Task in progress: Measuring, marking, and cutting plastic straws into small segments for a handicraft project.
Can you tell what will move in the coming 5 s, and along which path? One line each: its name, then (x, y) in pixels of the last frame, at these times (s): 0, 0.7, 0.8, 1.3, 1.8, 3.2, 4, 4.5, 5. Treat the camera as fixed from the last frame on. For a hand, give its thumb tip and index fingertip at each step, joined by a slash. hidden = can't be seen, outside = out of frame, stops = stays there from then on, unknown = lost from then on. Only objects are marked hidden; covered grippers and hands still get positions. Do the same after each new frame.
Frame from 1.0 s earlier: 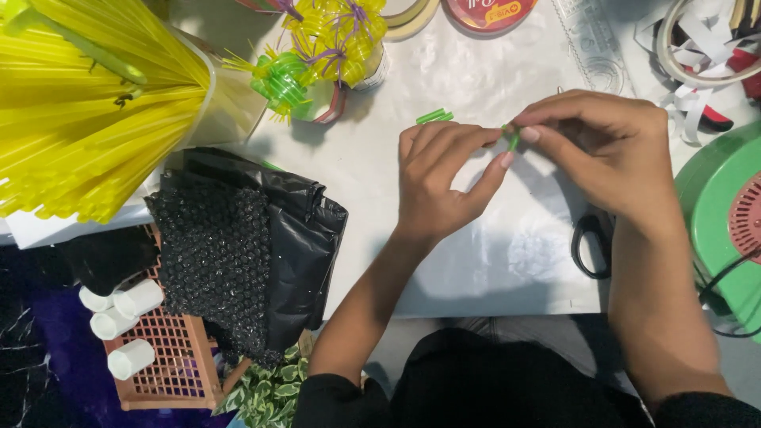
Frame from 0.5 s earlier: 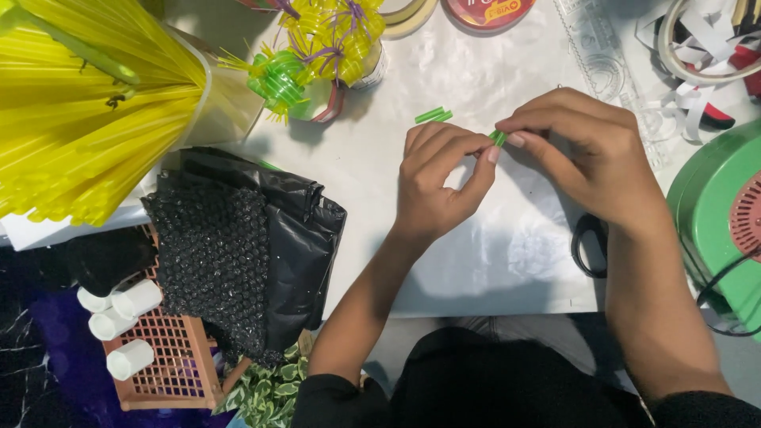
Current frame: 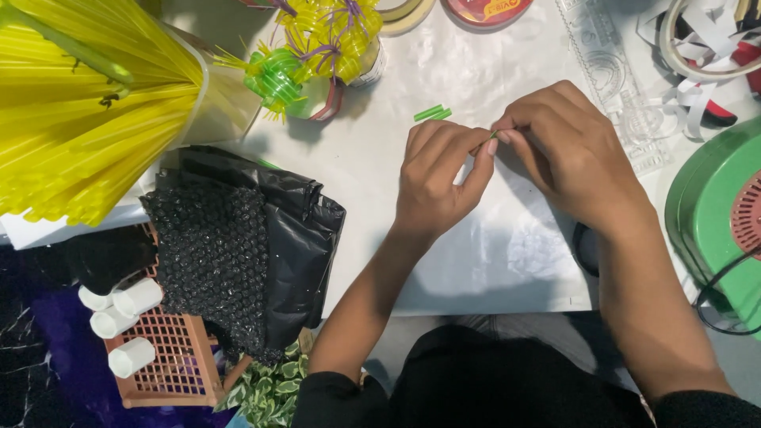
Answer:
left hand: (486, 139)/(489, 145) (475, 136)/(487, 121) (475, 136)/(486, 123) (481, 138)/(492, 131) (484, 141)/(485, 135) stops
right hand: (501, 131)/(507, 129) (500, 140)/(492, 134) (503, 145)/(490, 135) (504, 131)/(505, 117) (498, 128)/(502, 127) (501, 131)/(505, 133) stops

